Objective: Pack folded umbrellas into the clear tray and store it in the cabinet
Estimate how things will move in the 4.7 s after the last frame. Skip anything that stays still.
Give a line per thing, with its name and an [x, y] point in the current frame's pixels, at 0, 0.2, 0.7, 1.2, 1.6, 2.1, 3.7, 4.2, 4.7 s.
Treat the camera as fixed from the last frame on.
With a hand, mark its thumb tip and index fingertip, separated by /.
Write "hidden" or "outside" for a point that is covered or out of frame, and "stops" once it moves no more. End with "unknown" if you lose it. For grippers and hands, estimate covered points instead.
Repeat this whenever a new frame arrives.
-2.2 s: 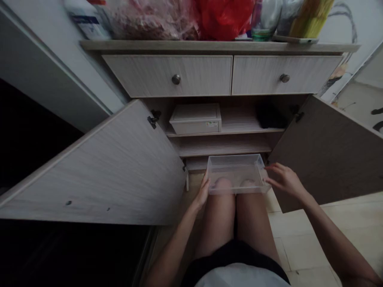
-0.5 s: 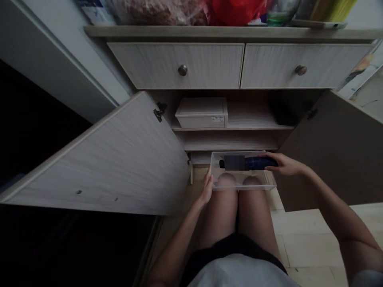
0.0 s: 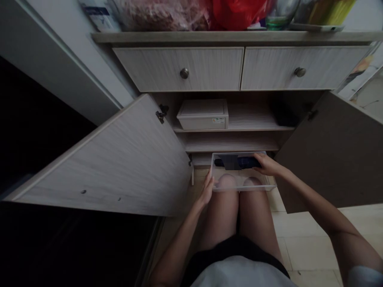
blue patterned folded umbrella: [279, 114] [279, 114] [279, 114] [281, 112] [276, 113] [261, 127] [242, 170] stops
right hand: [254, 168]/[248, 159] [254, 165]/[249, 159] [259, 139]/[259, 138] [279, 120]/[282, 116] [274, 125]/[285, 115] [270, 140]/[270, 131] [263, 140]/[264, 131] [286, 123]/[288, 117] [282, 127]/[291, 121]

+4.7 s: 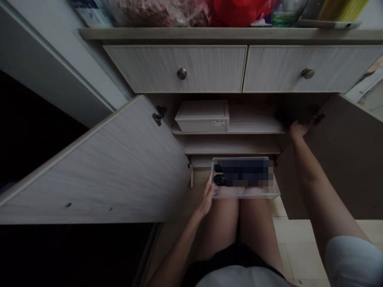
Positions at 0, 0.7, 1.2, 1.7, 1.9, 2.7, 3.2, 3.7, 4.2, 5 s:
clear plastic tray: [244, 178] [243, 178] [242, 177] [243, 177] [243, 177] [244, 177] [244, 177] [253, 178] [275, 162] [270, 161]
white box casing: [203, 116] [203, 116] [203, 116] [203, 116] [203, 116] [206, 119] [206, 121] [194, 135] [199, 151] [210, 154]
navy blue folded umbrella: [241, 167] [241, 166] [240, 167] [241, 166] [241, 167] [242, 167] [242, 167] [251, 166] [275, 151] [268, 150]
blue patterned folded umbrella: [242, 179] [240, 179] [240, 178] [241, 177] [242, 178] [242, 179] [243, 179] [254, 177] [276, 163] [270, 161]
dark plaid folded umbrella: [286, 118] [247, 183] [242, 189] [245, 189] [245, 189] [245, 189] [245, 188] [256, 189] [278, 175] [272, 172]
left hand: [212, 183]/[212, 172] [213, 183]/[214, 171] [213, 183]/[213, 171] [214, 184]/[214, 173] [207, 169]/[210, 168] [180, 118]/[181, 122] [181, 121]/[187, 124] [164, 138]/[169, 139] [167, 155]/[175, 154] [176, 158]/[183, 156]
right hand: [285, 130]/[295, 124] [267, 181]/[261, 174] [255, 190]/[251, 180] [270, 172]/[262, 176] [271, 174]/[262, 175] [272, 175]/[262, 176] [272, 175]/[264, 177] [281, 178]/[277, 180] [308, 169]/[302, 170] [296, 162]/[289, 163]

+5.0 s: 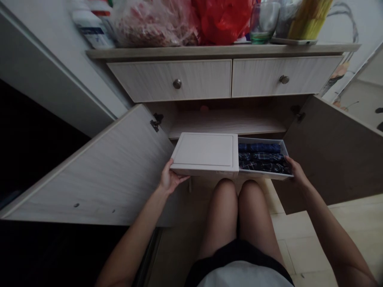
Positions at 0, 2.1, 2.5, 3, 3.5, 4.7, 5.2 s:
white box casing: [205, 154] [226, 128] [225, 125] [226, 124] [226, 119] [225, 115] [226, 114]
left hand: [174, 160]/[181, 158] [212, 139]/[208, 139] [211, 134]/[207, 137] [225, 140]/[220, 127] [225, 133]/[219, 120] [223, 122]/[219, 110] [223, 121]/[219, 109]
right hand: [283, 156]/[278, 158] [249, 124]/[245, 126] [248, 120]/[244, 122] [236, 138]/[234, 127] [234, 131]/[233, 120] [233, 119]/[232, 110] [233, 118]/[232, 108]

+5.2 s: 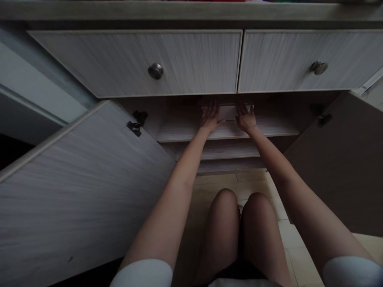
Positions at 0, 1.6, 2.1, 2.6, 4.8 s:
white box casing: [227, 112] [236, 128] stops
wood-grain cabinet door: [87, 198] [95, 197] [150, 178] [186, 149] [183, 139]
wood-grain cabinet door: [342, 161] [344, 169] [318, 162] [283, 142] hidden
left hand: [224, 121]/[219, 106] outside [133, 239]/[130, 233] [219, 161]/[218, 159] [229, 130]/[225, 126]
right hand: [236, 117]/[236, 105] outside [348, 212]/[346, 209] [266, 159]/[265, 159] unknown

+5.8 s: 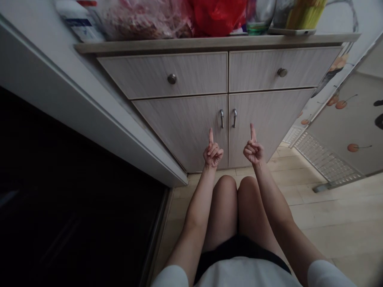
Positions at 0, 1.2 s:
wood-grain cabinet door: [187, 132] [183, 143]
wood-grain cabinet door: [264, 128] [281, 133]
left hand: [210, 140]/[212, 130] [204, 162]/[201, 159]
right hand: [250, 141]/[249, 126] [270, 154]/[271, 152]

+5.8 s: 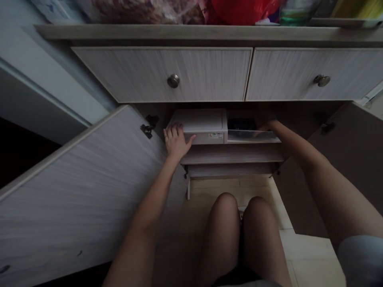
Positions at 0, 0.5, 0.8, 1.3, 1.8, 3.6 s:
wood-grain cabinet door: [99, 195] [99, 195] [99, 195] [99, 195] [99, 195] [137, 186]
left hand: [194, 134]/[183, 124] [194, 135]/[182, 125] [193, 135]/[182, 125] [193, 135]/[183, 125] [192, 131]/[182, 122] [104, 266]/[104, 253]

